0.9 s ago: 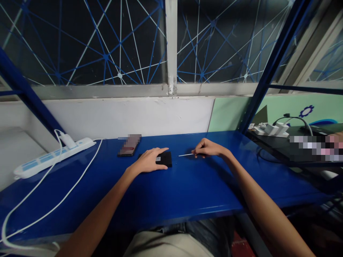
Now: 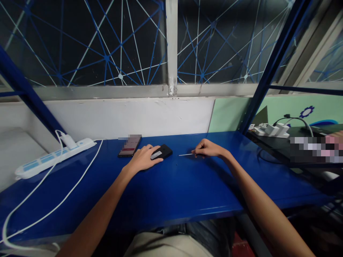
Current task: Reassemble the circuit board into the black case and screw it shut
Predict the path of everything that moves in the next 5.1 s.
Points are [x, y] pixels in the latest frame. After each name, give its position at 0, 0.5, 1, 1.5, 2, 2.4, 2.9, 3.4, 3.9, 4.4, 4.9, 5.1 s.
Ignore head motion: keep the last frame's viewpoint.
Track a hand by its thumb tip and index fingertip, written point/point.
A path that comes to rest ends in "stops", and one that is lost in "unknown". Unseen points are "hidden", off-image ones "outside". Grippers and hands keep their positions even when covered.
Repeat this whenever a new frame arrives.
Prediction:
black rectangular case: [158, 154] [155, 157] [157, 157] [160, 159] [161, 161] [161, 160] [161, 159] [161, 159] [160, 161] [160, 162] [160, 164] [160, 165]
left hand: [161, 159]/[160, 148] [151, 149]/[157, 143] [145, 157]/[160, 144] [149, 164]/[169, 154] [154, 166]/[166, 154] [156, 165]/[165, 151] [158, 166]/[165, 150] [165, 169]/[166, 151] [167, 172]/[167, 154] [168, 173]/[167, 155] [171, 176]/[170, 158] [173, 176]/[171, 158]
right hand: [192, 152]/[197, 159] [192, 152]/[196, 158] [192, 152]/[197, 158] [192, 152]/[197, 158] [191, 154]/[196, 160] [189, 155]/[195, 161] stops

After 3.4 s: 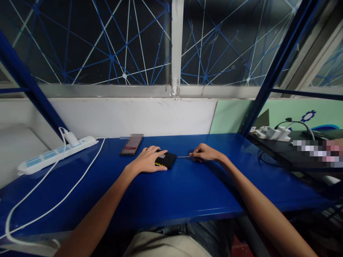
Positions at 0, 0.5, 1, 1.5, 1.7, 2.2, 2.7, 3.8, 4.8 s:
left hand: [167, 169]/[168, 151] [169, 171]/[168, 154] [169, 173]/[168, 155] [173, 176]/[171, 158] [174, 176]/[173, 158] stops

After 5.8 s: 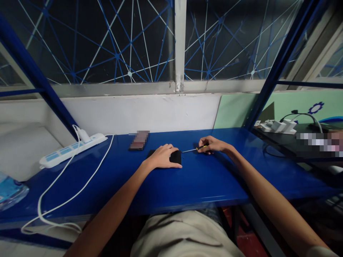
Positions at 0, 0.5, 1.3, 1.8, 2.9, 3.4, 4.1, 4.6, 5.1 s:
right hand: [199, 152]/[201, 149] [198, 152]/[200, 148] [196, 152]/[201, 152] [195, 153]/[199, 151] [192, 152]/[199, 156] [193, 153]/[195, 152] [195, 153]/[200, 154] [193, 152]/[200, 156] [195, 149]/[207, 155]

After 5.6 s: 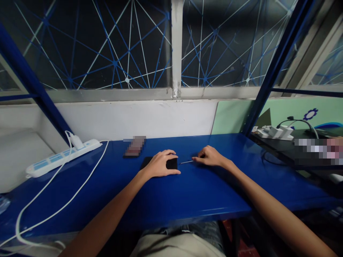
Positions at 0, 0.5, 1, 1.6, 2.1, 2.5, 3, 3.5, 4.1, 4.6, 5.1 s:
left hand: [181, 174]/[180, 159] [180, 164]/[179, 164] [179, 164]/[178, 165] [180, 164]/[177, 164] [180, 164]/[176, 164] [180, 177]/[183, 154] [180, 170]/[180, 154] [179, 165]/[178, 151] [180, 170]/[181, 155] [180, 172]/[181, 158] [180, 172]/[182, 158]
right hand: [193, 158]/[205, 163] [192, 158]/[205, 162] [192, 158]/[206, 162] [191, 158]/[205, 163] [190, 158]/[203, 163] [192, 156]/[206, 160] [193, 156]/[206, 160] [192, 157]/[206, 161] [194, 165]/[198, 164] [195, 165]/[198, 168] [196, 170]/[199, 167]

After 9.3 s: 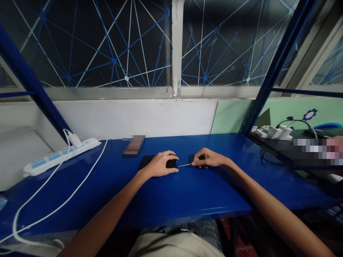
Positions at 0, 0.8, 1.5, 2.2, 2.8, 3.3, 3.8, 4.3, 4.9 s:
left hand: [180, 171]/[180, 160] [180, 171]/[181, 161] [179, 171]/[181, 159] [179, 171]/[181, 159] [179, 173]/[182, 156] [179, 173]/[182, 157] [177, 178]/[182, 153] stops

